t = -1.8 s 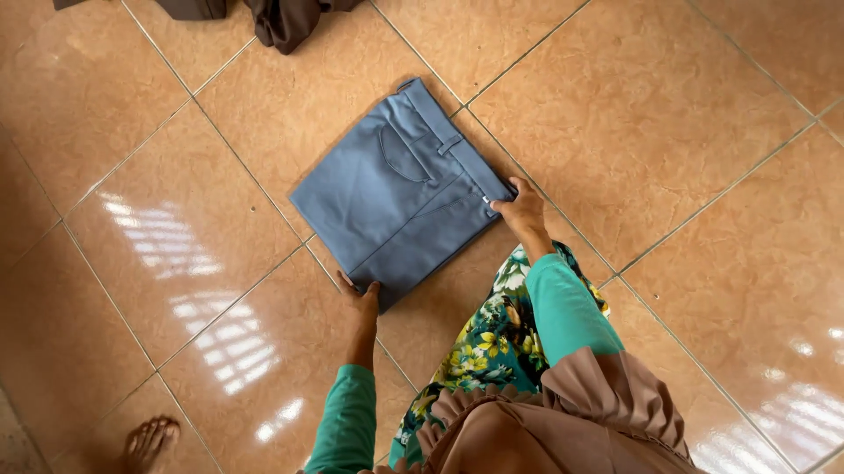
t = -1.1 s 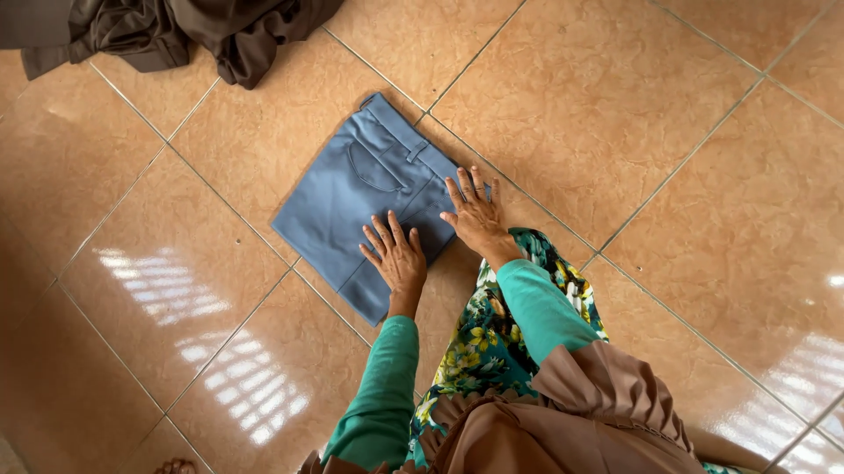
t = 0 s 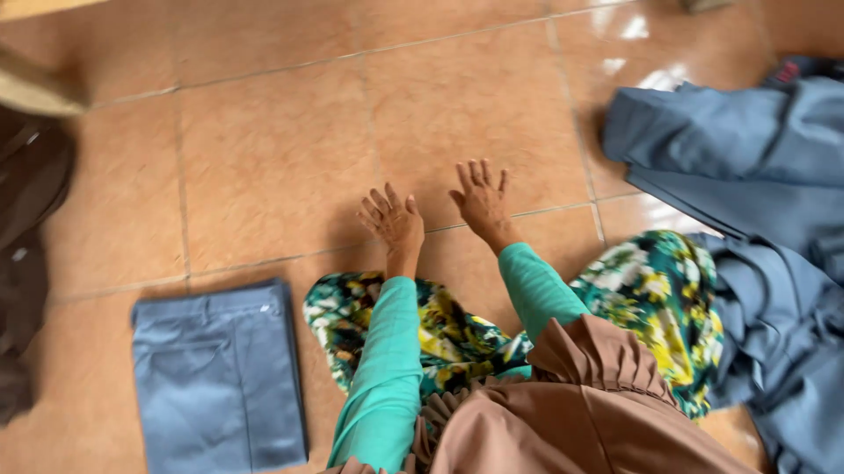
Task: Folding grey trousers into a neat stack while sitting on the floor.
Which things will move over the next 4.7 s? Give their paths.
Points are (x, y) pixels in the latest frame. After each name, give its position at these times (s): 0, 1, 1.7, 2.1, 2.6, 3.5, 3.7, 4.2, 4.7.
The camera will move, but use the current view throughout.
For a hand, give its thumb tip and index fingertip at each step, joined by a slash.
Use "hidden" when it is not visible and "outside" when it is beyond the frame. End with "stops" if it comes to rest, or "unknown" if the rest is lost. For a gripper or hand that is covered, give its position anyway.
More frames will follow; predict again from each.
grey trousers: hidden outside (763, 261) (778, 266) (799, 286) (718, 247) (695, 234) (592, 215) (566, 220)
left hand: (411, 197)/(386, 185) (786, 290)/(789, 283) (684, 206)/(667, 169) (782, 220)/(784, 219) (834, 217)/outside (579, 182)/(591, 181) (507, 185)/(521, 179) (369, 206)/(374, 191) (479, 169)/(500, 188)
right hand: (450, 195)/(459, 165) (820, 330)/outside outside outside outside (711, 242)/(718, 241) (645, 191)/(647, 196) (566, 190)/(568, 188) (566, 211)/(564, 205)

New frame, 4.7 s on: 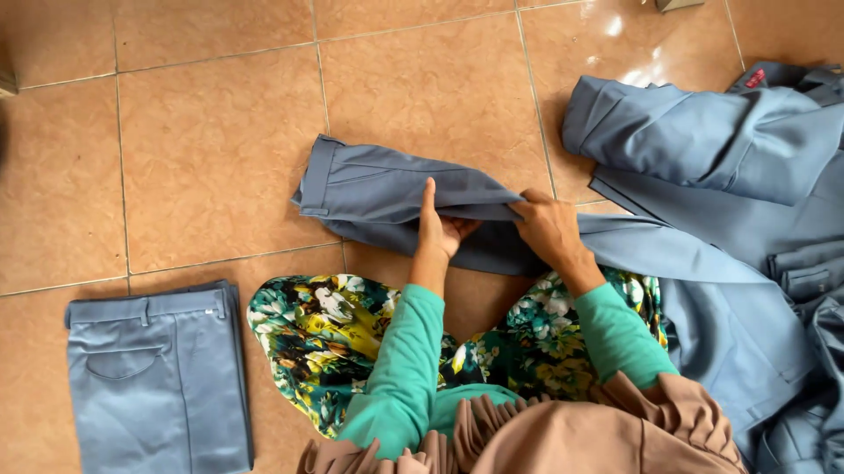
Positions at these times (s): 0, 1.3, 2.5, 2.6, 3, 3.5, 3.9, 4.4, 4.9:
grey trousers: (514, 226) (408, 199) (315, 192) (317, 190) (299, 147) (339, 176) (337, 174) (345, 181) (335, 190)
left hand: (428, 172)/(454, 191) (236, 227)/(243, 243) (342, 210)/(348, 227) (353, 207)/(361, 222) (267, 127)/(280, 134) (338, 221)/(342, 236) (372, 230)/(360, 233) (390, 228)/(392, 234) (406, 234)/(411, 242)
right hand: (514, 217)/(512, 211) (470, 260)/(456, 242) (460, 209)/(451, 201) (465, 204)/(455, 194) (510, 117)/(493, 110) (559, 244)/(534, 227) (550, 205)/(565, 200) (553, 189)/(561, 191) (554, 175)/(553, 175)

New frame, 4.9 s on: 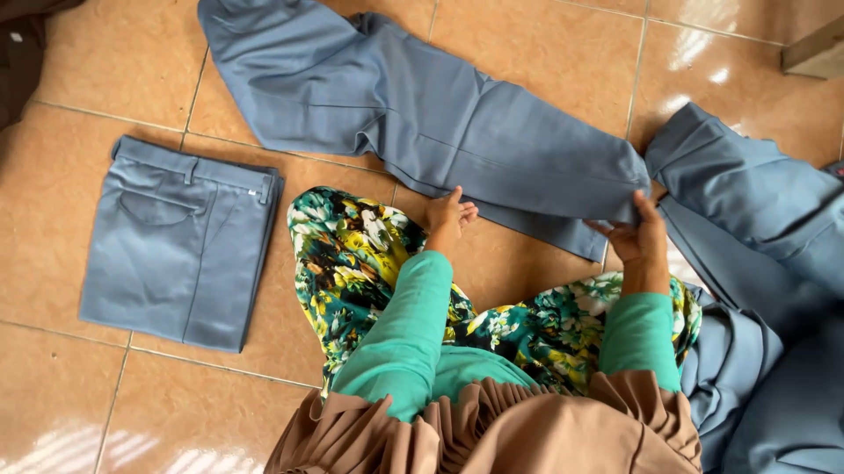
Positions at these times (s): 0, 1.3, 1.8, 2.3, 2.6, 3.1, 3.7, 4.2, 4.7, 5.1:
grey trousers: (409, 116) (412, 127) (413, 128) (457, 138) (494, 159) (433, 137) (439, 140) (450, 126) stops
left hand: (455, 189)/(453, 200) (424, 197)/(408, 187) (424, 203)/(373, 183) (476, 219)/(488, 194) (535, 248)/(543, 220) (565, 283)/(563, 270) (458, 174)/(453, 148) (509, 185)/(512, 157) (513, 149)/(515, 118) (472, 118)/(468, 90)
right hand: (638, 186)/(630, 187) (608, 232)/(617, 227) (598, 226)/(630, 227) (700, 214)/(715, 192) (766, 205)/(787, 168) (448, 145)/(458, 127) (583, 206)/(601, 205) (532, 178)/(546, 154) (545, 145)/(566, 120) (598, 148)/(618, 130)

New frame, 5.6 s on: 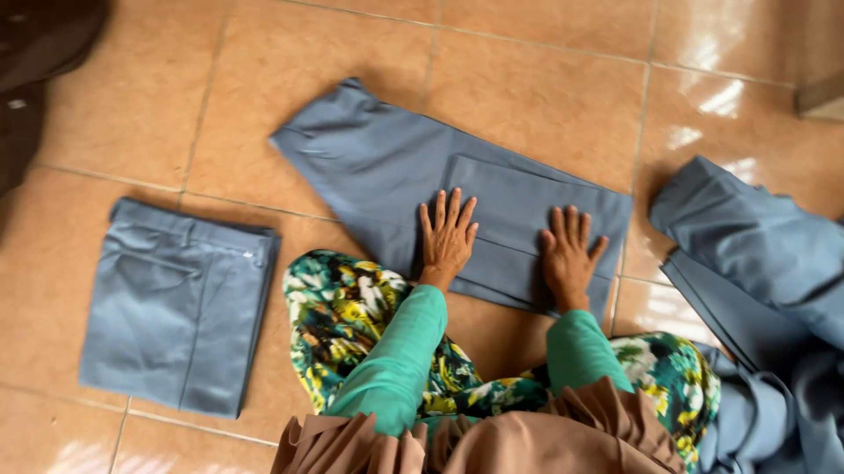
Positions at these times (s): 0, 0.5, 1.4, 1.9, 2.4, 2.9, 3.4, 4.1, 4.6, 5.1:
grey trousers: (448, 200) (458, 211) (470, 223) (435, 211) (441, 209) (453, 198) (554, 227) (512, 215) (508, 208) (508, 208)
left hand: (476, 225)/(474, 198) (368, 193)/(344, 186) (304, 160)/(349, 173) (303, 193)/(277, 195) (374, 204)/(379, 187) (455, 246)/(458, 217) (542, 270)/(551, 240) (448, 218)/(439, 211) (504, 232)/(509, 205) (494, 198)/(486, 167)
right hand: (544, 235)/(556, 210) (471, 225)/(479, 197) (435, 200)/(442, 194) (395, 229)/(399, 204) (496, 212)/(490, 197) (619, 266)/(644, 261) (717, 266)/(730, 212) (488, 229)/(496, 207) (520, 224)/(521, 208) (564, 215)/(584, 194)

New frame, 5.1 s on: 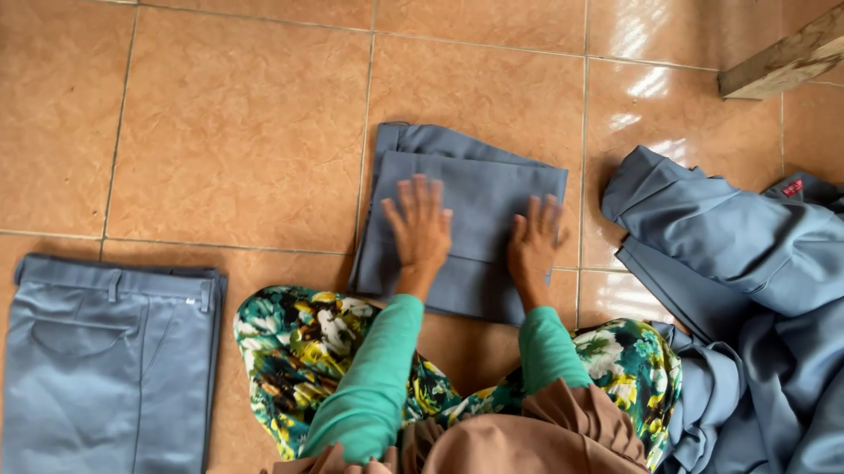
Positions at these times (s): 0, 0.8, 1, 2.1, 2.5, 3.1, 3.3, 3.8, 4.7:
grey trousers: (462, 221) (462, 221) (462, 221) (416, 246) (433, 207) (449, 202) stops
left hand: (447, 211)/(435, 181) (473, 228)/(468, 198) (409, 227)/(400, 202) (376, 289)/(347, 274) (458, 213)/(438, 178) (388, 238)/(376, 237) (353, 254)/(319, 249) (499, 316)/(509, 278) (490, 268)/(493, 242)
right hand: (517, 219)/(534, 197) (481, 211)/(491, 184) (502, 247)/(512, 222) (495, 315)/(470, 273) (491, 273)/(486, 261) (506, 280)/(510, 267) (516, 282)/(538, 258) (527, 163)/(539, 162) (538, 171)/(547, 155)

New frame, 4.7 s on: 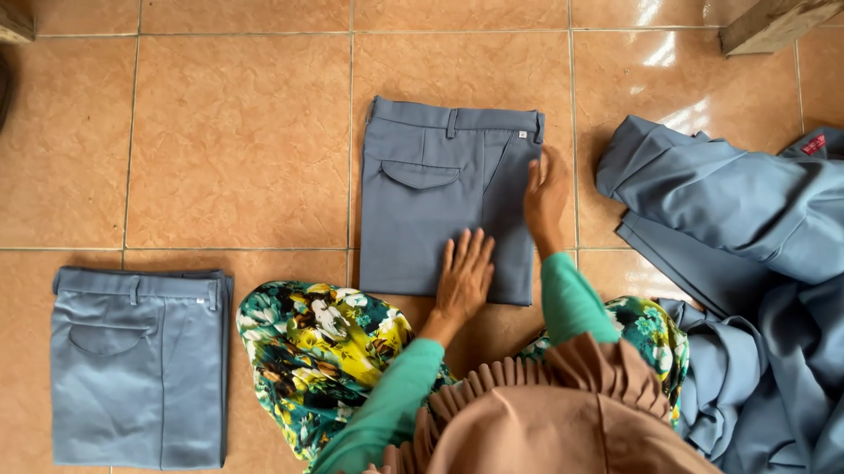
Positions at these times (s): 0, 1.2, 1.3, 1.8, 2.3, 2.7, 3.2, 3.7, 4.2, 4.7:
grey trousers: (448, 201) (448, 201) (448, 201) (437, 225) (448, 261) (432, 257) (135, 297) (168, 370) (186, 362) (170, 377)
left hand: (492, 266)/(494, 239) (428, 244)/(415, 220) (442, 261)/(442, 252) (469, 301)/(448, 304) (458, 346)/(440, 337) (391, 324)/(395, 302) (91, 428)/(87, 408) (208, 454)/(199, 455) (223, 443)/(205, 458) (208, 453)/outside
right hand: (535, 162)/(543, 145) (505, 254)/(519, 229) (506, 261)/(527, 234) (483, 280)/(501, 273) (529, 217)/(540, 218) (536, 200)/(540, 206) (196, 205)/(196, 180) (215, 310)/(222, 271) (257, 302)/(256, 272) (232, 322)/(197, 289)

